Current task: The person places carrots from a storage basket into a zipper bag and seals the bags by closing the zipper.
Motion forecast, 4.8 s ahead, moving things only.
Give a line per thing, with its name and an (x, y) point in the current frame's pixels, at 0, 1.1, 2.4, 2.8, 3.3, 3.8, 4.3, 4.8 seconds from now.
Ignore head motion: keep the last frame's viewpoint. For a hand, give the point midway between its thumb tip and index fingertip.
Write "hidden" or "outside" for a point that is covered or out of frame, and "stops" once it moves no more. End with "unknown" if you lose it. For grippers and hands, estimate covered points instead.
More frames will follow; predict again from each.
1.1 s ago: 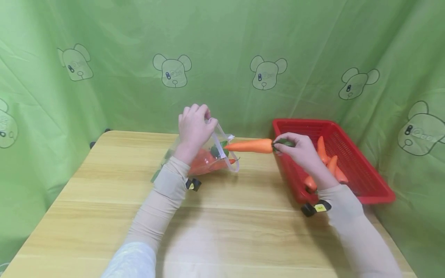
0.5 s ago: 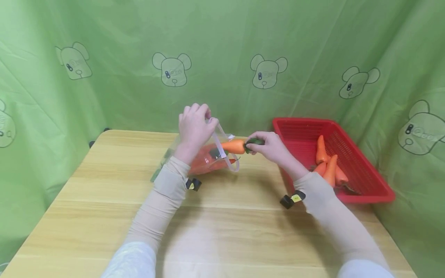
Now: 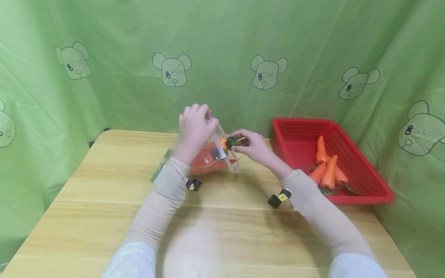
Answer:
orange carrot with green leaves: (217, 146) (208, 150) stops
orange carrot with green leaves: (318, 173) (318, 173) (318, 173) (315, 172) (317, 164) (314, 155) (314, 145) (311, 138)
right hand: (243, 142) (275, 141) (319, 167) (315, 181) (314, 175) (317, 166) (320, 153) (326, 147)

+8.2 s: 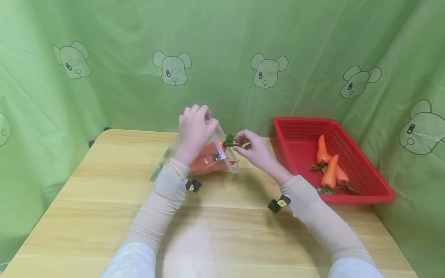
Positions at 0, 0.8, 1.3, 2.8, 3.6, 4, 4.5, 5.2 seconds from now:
orange carrot with green leaves: (330, 172) (330, 172) (330, 172) (331, 171) (331, 168) (332, 160) (330, 149) (313, 135)
right hand: (247, 144) (284, 138) (315, 140) (340, 177) (337, 180) (341, 170) (343, 155) (332, 143)

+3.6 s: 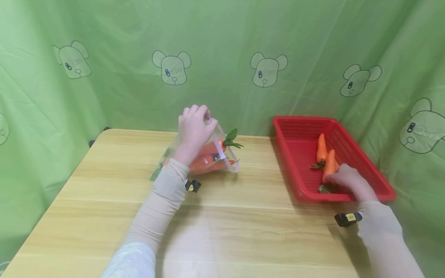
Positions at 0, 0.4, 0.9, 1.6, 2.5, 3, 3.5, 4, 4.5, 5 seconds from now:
orange carrot with green leaves: (330, 167) (330, 159) (329, 148) (312, 133) (269, 144) (252, 147) (233, 146) (232, 139) (221, 138) (211, 142)
right hand: (337, 179) (341, 169) (343, 154) (332, 142) (296, 147) (278, 148) (259, 146) (258, 138) (246, 136) (243, 141)

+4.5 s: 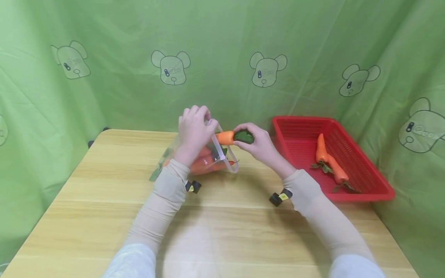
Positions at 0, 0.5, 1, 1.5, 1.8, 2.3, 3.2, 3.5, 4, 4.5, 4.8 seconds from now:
orange carrot with green leaves: (221, 137) (211, 142) hidden hidden hidden hidden hidden hidden hidden hidden hidden
orange carrot with green leaves: (321, 148) (321, 148) (321, 148) (321, 148) (321, 148) (321, 148) (321, 148) (321, 148) (321, 148) (315, 142) (314, 142)
right hand: (246, 136) (242, 141) (258, 141) (283, 139) (298, 136) (317, 130) (330, 132) (331, 133) (328, 146) (328, 155) (328, 157)

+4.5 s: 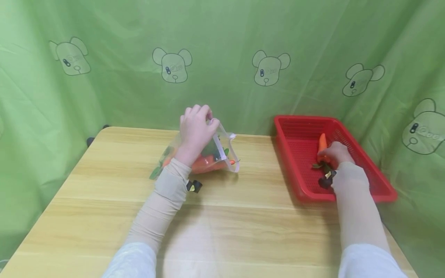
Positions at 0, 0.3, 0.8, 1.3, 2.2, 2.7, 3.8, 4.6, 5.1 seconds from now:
orange carrot with green leaves: (323, 145) (322, 145) (321, 147) (324, 142) (327, 131) (325, 124) (276, 132) (242, 142) (226, 140)
right hand: (330, 155) (330, 157) (330, 157) (334, 149) (340, 135) (339, 129) (296, 134) (263, 142) (244, 140)

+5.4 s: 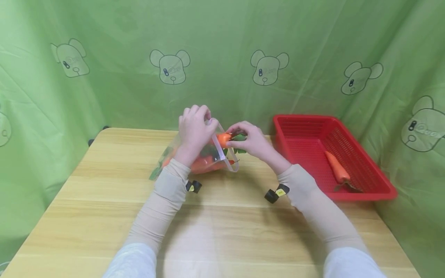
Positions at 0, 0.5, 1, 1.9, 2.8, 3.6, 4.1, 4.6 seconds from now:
right hand: (238, 139) (240, 137) (257, 134) (304, 133) (336, 143) (349, 163) (346, 166) (345, 171)

